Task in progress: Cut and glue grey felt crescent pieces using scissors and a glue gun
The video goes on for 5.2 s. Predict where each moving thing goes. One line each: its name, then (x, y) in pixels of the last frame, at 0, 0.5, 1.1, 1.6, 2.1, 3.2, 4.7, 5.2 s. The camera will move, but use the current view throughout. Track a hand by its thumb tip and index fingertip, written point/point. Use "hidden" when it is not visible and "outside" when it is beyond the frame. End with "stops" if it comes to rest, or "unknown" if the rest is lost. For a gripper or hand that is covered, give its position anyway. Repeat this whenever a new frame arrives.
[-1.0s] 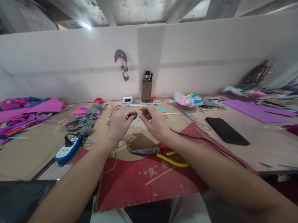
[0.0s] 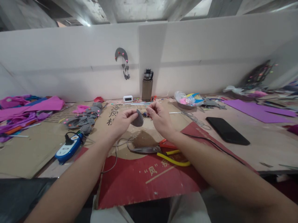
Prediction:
grey felt crescent: (138, 120) (127, 123) (132, 124) (129, 123) (127, 115) (123, 121) (121, 119) (118, 111)
blue hot glue gun: (149, 115) (149, 115) (149, 115) (149, 115) (152, 115) (148, 101) stops
left hand: (139, 113)/(141, 117) (127, 101)/(130, 110) (135, 110)/(135, 109) (132, 110)/(131, 108) (132, 110)/(130, 103) (126, 107)/(123, 106) (125, 107)/(124, 104) (122, 109)/(123, 103)
right hand: (147, 107)/(149, 111) (140, 113)/(143, 114) (144, 110)/(143, 113) (149, 107)/(146, 110) (154, 120)/(156, 117) (146, 110)/(147, 109) (146, 111)/(148, 112) (147, 111)/(148, 108)

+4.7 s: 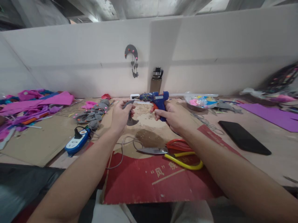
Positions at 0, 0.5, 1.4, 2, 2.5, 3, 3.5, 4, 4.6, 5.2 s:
grey felt crescent: (129, 116) (126, 108) (129, 116) (127, 116) (126, 113) (127, 115) stops
left hand: (134, 104)/(132, 101) (130, 106)/(132, 101) (134, 100)/(130, 101) (128, 96)/(128, 100) (131, 99)/(131, 102) unknown

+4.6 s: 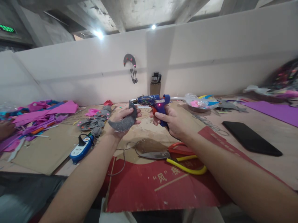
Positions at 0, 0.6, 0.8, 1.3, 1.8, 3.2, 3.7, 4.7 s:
left hand: (133, 110)/(136, 107) (134, 110)/(136, 108) (134, 110)/(137, 108) (135, 110)/(135, 109) (135, 109)/(135, 109) (134, 109)/(132, 108) (132, 110)/(129, 107) (129, 112)/(127, 104)

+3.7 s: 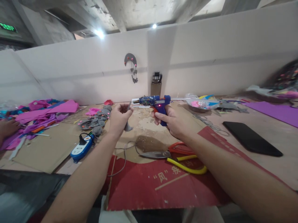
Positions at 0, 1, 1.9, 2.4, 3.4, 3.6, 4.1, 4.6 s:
left hand: (133, 109)/(130, 106) (129, 111)/(128, 104) (130, 110)/(127, 105) (132, 110)/(128, 105) (134, 109)/(130, 106) (137, 109)/(134, 107) stops

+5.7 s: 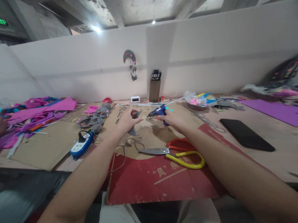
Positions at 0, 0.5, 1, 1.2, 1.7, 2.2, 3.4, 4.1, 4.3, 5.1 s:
left hand: (143, 119)/(138, 113) (145, 126)/(144, 115) (143, 114)/(142, 119) (144, 113)/(144, 116) (140, 113)/(141, 118) (147, 114)/(149, 113) (144, 109)/(145, 113) (143, 112)/(145, 112) (140, 108)/(142, 111) (133, 106)/(135, 112)
right hand: (157, 117)/(160, 117) (156, 113)/(159, 115) (153, 110)/(152, 112) (146, 112)/(143, 113) (145, 111)/(142, 113) (147, 113)/(149, 112) (149, 113)/(144, 111) (151, 111)/(145, 111) (152, 109)/(146, 108) (153, 110)/(150, 107)

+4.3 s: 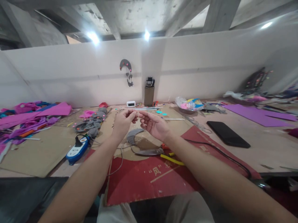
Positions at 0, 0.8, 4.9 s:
left hand: (136, 112)/(138, 115) (130, 110)/(132, 115) (131, 113)/(130, 114)
right hand: (147, 113)/(142, 112) (148, 114)/(145, 111) (230, 122)/(229, 130)

